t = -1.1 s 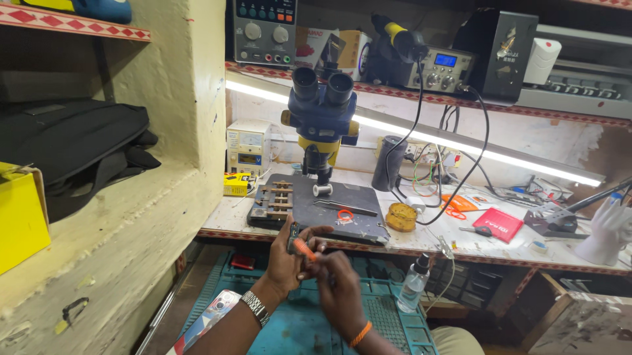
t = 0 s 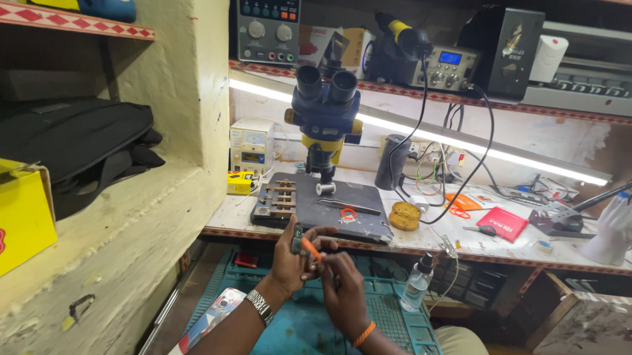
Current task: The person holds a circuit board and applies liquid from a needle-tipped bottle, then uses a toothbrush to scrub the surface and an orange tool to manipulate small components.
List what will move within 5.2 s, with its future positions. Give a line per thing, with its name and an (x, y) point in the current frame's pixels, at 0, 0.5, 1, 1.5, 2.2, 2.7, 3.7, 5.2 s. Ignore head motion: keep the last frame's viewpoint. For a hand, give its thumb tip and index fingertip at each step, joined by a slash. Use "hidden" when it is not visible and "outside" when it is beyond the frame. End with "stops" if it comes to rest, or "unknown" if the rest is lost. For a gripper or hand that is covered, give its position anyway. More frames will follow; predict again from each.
orange toothbrush: (315, 252) (321, 245) (324, 243) (321, 249) (321, 251) (321, 251) (321, 252) (314, 248)
left hand: (288, 215)/(333, 230) (294, 213)/(337, 231) (301, 216)/(342, 236) (299, 219)/(338, 240) (298, 219)/(339, 240) (299, 219)/(339, 240) (300, 219)/(338, 240) (293, 218)/(333, 236)

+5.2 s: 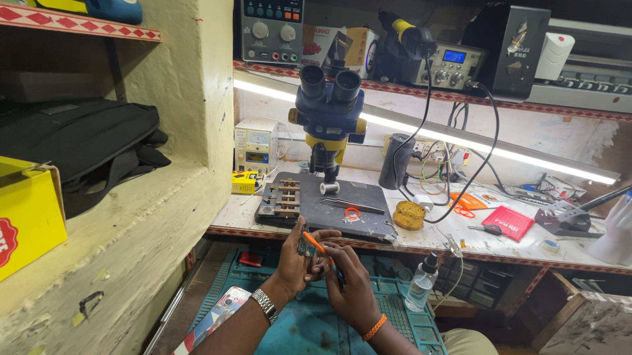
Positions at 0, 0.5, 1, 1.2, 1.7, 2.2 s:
right hand: (327, 267)/(324, 248) (319, 269)/(318, 241) (329, 262)/(333, 255) stops

